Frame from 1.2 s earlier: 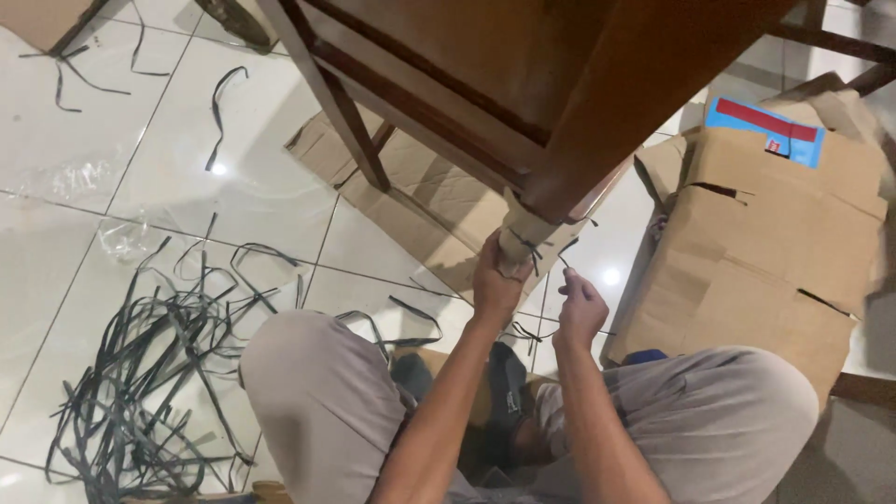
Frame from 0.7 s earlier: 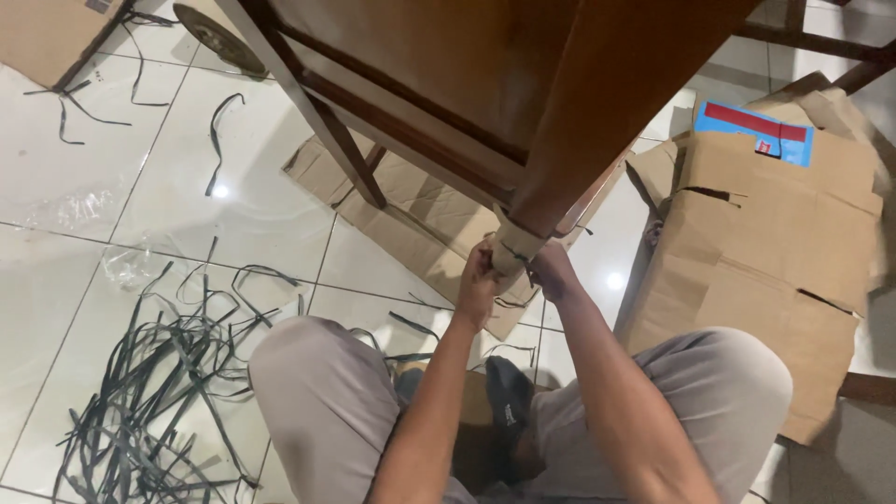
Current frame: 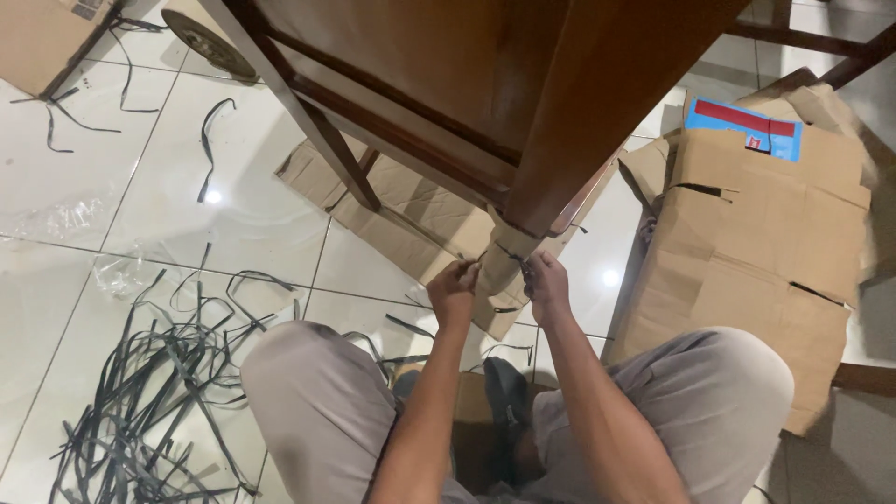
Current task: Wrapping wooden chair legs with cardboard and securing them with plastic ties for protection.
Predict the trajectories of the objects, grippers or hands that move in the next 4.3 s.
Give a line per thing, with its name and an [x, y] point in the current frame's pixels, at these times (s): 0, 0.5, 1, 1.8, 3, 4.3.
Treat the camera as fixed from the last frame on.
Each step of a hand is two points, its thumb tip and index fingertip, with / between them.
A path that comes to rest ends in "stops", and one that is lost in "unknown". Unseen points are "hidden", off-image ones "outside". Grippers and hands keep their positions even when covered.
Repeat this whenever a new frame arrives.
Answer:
black plastic tie: [498, 262] [502, 291] [501, 300] [499, 293] [499, 296] [499, 285]
left hand: [477, 264]/[473, 261] [492, 285]/[493, 287] [501, 300]/[501, 303] [502, 307]/[503, 307] [494, 306]/[495, 310] [497, 295]/[501, 292]
right hand: [523, 251]/[525, 258] [525, 283]/[523, 279] [514, 302]/[511, 302] [501, 288]/[504, 288] [510, 307]/[502, 294] [511, 300]/[507, 296]

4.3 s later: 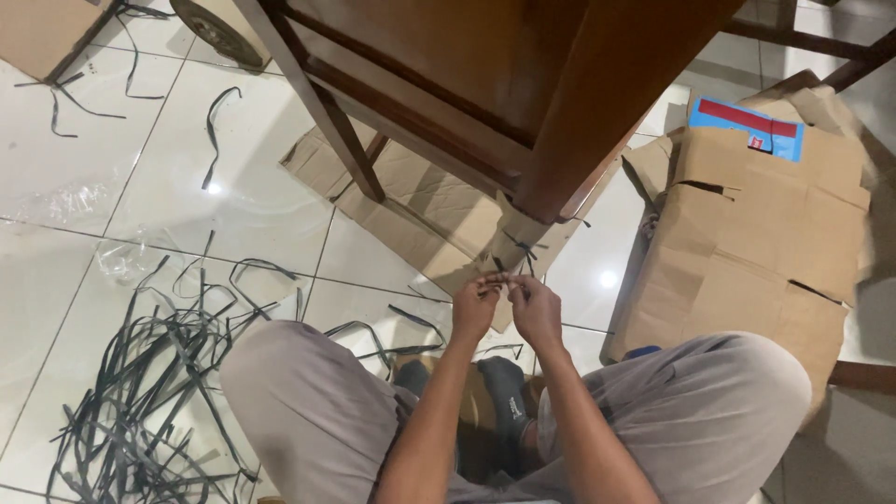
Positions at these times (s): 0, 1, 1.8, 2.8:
left hand: [501, 286]/[505, 283] [479, 261]/[476, 266] [470, 258]/[474, 260] [468, 247]/[462, 251]
right hand: [515, 290]/[510, 286] [543, 269]/[543, 268] [541, 263]/[534, 268] [545, 251]/[542, 252]

